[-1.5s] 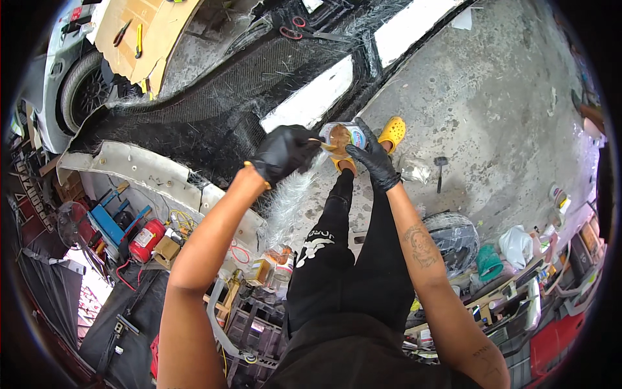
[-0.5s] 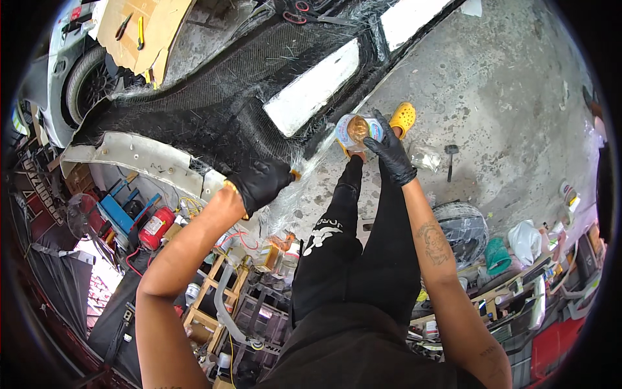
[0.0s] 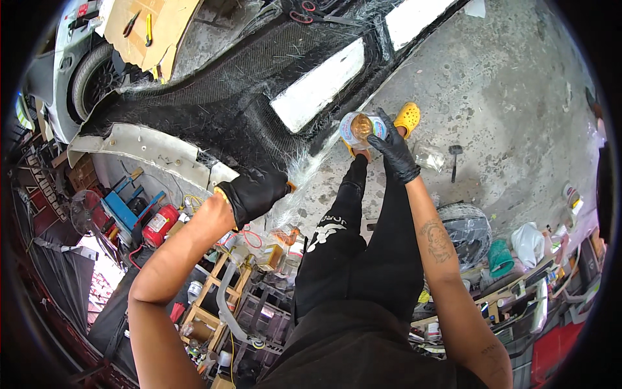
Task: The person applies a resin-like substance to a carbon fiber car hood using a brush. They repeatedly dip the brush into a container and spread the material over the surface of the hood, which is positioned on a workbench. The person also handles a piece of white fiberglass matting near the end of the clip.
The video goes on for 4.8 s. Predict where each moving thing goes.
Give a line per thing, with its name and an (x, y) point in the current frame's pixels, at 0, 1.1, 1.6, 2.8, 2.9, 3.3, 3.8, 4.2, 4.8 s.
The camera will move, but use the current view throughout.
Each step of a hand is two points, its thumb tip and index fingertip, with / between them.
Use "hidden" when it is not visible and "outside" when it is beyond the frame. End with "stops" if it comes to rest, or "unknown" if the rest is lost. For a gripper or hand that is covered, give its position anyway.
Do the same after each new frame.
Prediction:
clear plastic resin cup with blue label: (362, 128) (358, 130) (349, 123) (396, 110) (401, 111) (406, 111) (405, 111) (395, 111) (386, 100)
small wooden-handled paintbrush: (291, 186) (282, 148) (336, 125) (323, 144) (328, 138) (329, 139) (331, 140) (330, 143) (377, 107)
left hand: (271, 187)/(275, 180) (274, 140)/(275, 137) (324, 131)/(335, 123) (331, 123)/(327, 122) (338, 116)/(333, 117) (348, 106)/(348, 106) (325, 154)/(328, 144) (328, 150)/(330, 146) (379, 129)/(375, 109)
right hand: (368, 138)/(378, 112) (365, 140)/(372, 114) (354, 133)/(363, 106) (406, 120)/(411, 93) (411, 121)/(416, 93) (417, 120)/(419, 93) (416, 119)/(416, 92) (405, 119)/(407, 90) (397, 113)/(392, 76)

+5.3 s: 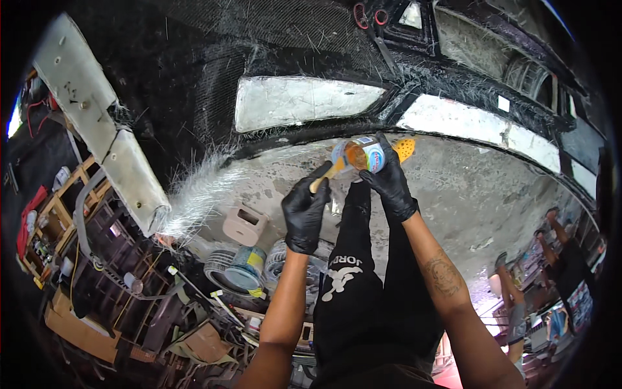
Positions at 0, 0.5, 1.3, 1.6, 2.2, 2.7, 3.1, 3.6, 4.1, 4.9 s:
clear plastic resin cup with blue label: (361, 155) (349, 130) (399, 123) (394, 126) (392, 129) (390, 129) (368, 134) (390, 134) (408, 127) (403, 129)
small wooden-handled paintbrush: (329, 173) (280, 153) (294, 143) (274, 153) (276, 145) (389, 138) (319, 148) (327, 133) (308, 146) (337, 142)
left hand: (325, 184)/(321, 167) (279, 160)/(274, 148) (292, 145)/(288, 138) (271, 153)/(268, 147) (275, 145)/(272, 139) (390, 147)/(387, 134) (304, 157)/(303, 148) (323, 130)/(321, 125) (301, 144)/(299, 144) (337, 148)/(331, 143)
right hand: (359, 176)/(380, 137) (351, 148)/(368, 110) (407, 141)/(413, 101) (403, 145)/(407, 104) (402, 149)/(404, 107) (397, 149)/(401, 106) (372, 150)/(378, 112) (397, 149)/(403, 114) (415, 142)/(422, 106) (411, 145)/(417, 109)

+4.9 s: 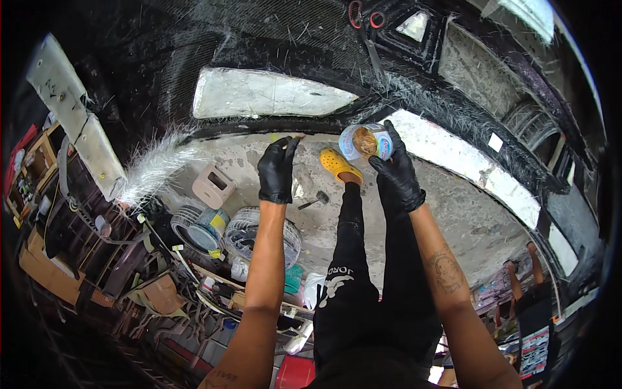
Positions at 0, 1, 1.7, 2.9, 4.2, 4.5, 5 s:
clear plastic resin cup with blue label: (365, 143) (364, 149) (331, 142) (363, 152) (385, 165) (379, 166) (374, 167)
small wooden-handled paintbrush: (294, 139) (286, 133) (287, 154) (285, 135) (251, 132) (253, 131) (209, 127)
left hand: (294, 145)/(289, 139) (288, 122)/(280, 123) (282, 157)/(286, 146) (282, 137)/(282, 129) (241, 135)/(245, 125) (244, 141)/(246, 131) (199, 136)/(199, 128)
right hand: (367, 161)/(387, 125) (364, 166)/(389, 134) (330, 159)/(351, 126) (361, 169)/(389, 138) (387, 181)/(411, 149) (381, 183)/(405, 149) (376, 183)/(400, 147)

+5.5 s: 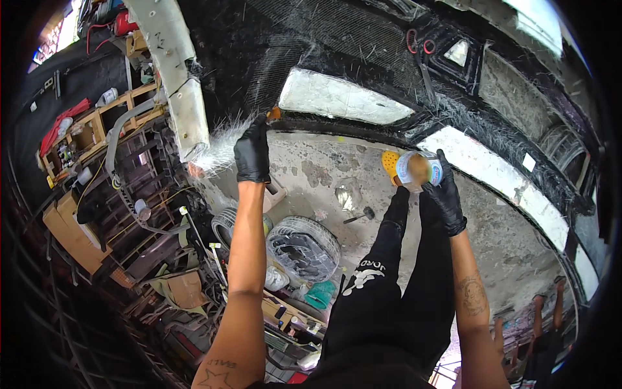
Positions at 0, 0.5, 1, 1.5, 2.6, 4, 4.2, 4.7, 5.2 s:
clear plastic resin cup with blue label: (418, 170) (405, 165) (411, 178) (407, 178) (334, 134) (413, 159) (411, 158) (405, 163) (398, 161)
small wooden-handled paintbrush: (271, 116) (291, 133) (328, 133) (315, 141) (270, 128) (308, 132) (272, 126) (274, 133) (297, 132)
left hand: (263, 125)/(262, 117) (287, 144)/(284, 134) (330, 135)/(334, 128) (310, 151)/(318, 141) (266, 146)/(268, 138) (295, 136)/(308, 129) (269, 132)/(278, 125) (275, 147)/(286, 137) (291, 138)/(301, 132)
right hand: (419, 184)/(440, 151) (408, 180)/(424, 149) (412, 193)/(431, 162) (410, 192)/(428, 164) (328, 147)/(353, 115) (416, 174)/(435, 142) (413, 174)/(432, 143) (407, 180)/(424, 147) (396, 180)/(418, 147)

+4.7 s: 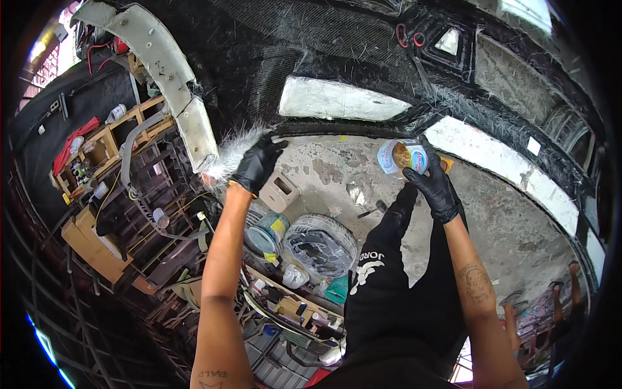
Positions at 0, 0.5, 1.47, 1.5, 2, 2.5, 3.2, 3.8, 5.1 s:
clear plastic resin cup with blue label: (402, 158) (395, 156) (338, 139) (339, 138) (368, 141) (397, 139) (467, 141) (471, 140) (368, 146)
small wooden-handled paintbrush: (277, 139) (298, 136) (287, 138) (287, 138) (302, 136) (307, 136) (389, 134) (324, 134) (234, 147)
left hand: (279, 152)/(288, 142) (294, 142)/(303, 136) (277, 139)/(280, 134) (275, 137)/(277, 134) (290, 122)/(285, 118) (295, 125)/(288, 125) (383, 128)/(383, 132) (314, 128)/(310, 135) (226, 158)/(227, 147)
right hand: (405, 174)/(421, 140) (394, 175)/(415, 141) (330, 151)/(357, 123) (331, 150)/(360, 122) (365, 155)/(391, 129) (399, 152)/(417, 126) (472, 158)/(488, 130) (480, 153)/(489, 132) (371, 161)/(389, 123)

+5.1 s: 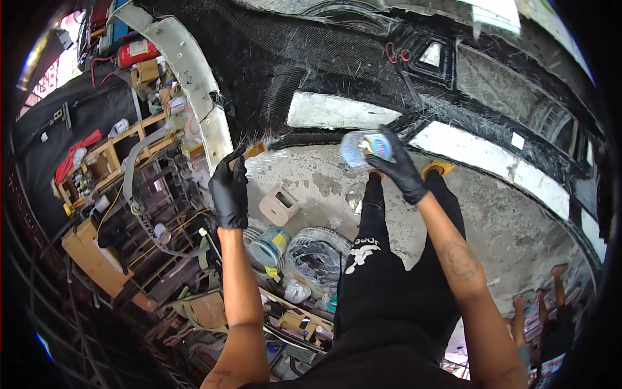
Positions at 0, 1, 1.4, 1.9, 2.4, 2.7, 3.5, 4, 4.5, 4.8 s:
clear plastic resin cup with blue label: (365, 149) (288, 152) (291, 155) (284, 160) (276, 162) (265, 172) (266, 162) (268, 163) (249, 164) (256, 164)
small wooden-handled paintbrush: (249, 153) (240, 170) (236, 171) (224, 180) (216, 180) (194, 194) (214, 186) (214, 189) (230, 172) (217, 182)
left hand: (242, 163)/(243, 153) (227, 182)/(240, 171) (227, 187)/(234, 171) (208, 194)/(219, 183) (203, 195)/(208, 185) (185, 206)/(183, 196) (203, 193)/(211, 185) (200, 197)/(210, 190) (228, 179)/(236, 171) (202, 189)/(210, 181)
right hand: (369, 160)/(382, 128) (276, 164)/(310, 132) (279, 170)/(312, 136) (274, 175)/(305, 138) (269, 172)/(298, 142) (257, 184)/(284, 152) (255, 174)/(285, 142) (258, 174)/(289, 142) (237, 181)/(266, 143) (245, 177)/(276, 143)

